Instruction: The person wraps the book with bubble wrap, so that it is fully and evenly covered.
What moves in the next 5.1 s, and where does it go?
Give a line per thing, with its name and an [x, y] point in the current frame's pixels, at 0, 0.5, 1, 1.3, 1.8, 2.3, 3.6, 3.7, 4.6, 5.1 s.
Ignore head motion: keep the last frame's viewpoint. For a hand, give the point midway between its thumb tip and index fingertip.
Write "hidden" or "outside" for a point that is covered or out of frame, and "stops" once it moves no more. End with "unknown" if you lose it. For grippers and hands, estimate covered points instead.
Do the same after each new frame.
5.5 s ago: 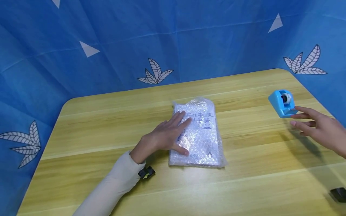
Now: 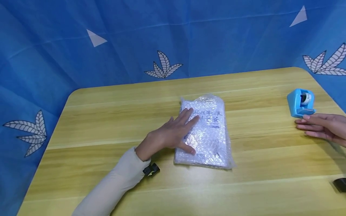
piece of clear tape: hidden [286, 107] [265, 96] [255, 96] [242, 98] [238, 100] [222, 104] [220, 106] [205, 111] [204, 113]

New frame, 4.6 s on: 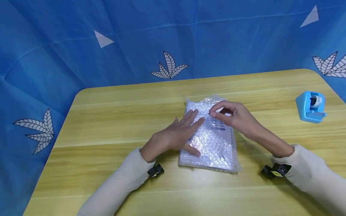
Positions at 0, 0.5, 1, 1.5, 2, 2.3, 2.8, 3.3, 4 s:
piece of clear tape: [211, 112] [209, 114] [209, 113] [210, 112] [207, 116] [207, 116] [207, 118] stops
right hand: [211, 114] [210, 115] [210, 113] [212, 111] [207, 117] [208, 116] [208, 121] [208, 118] [205, 114]

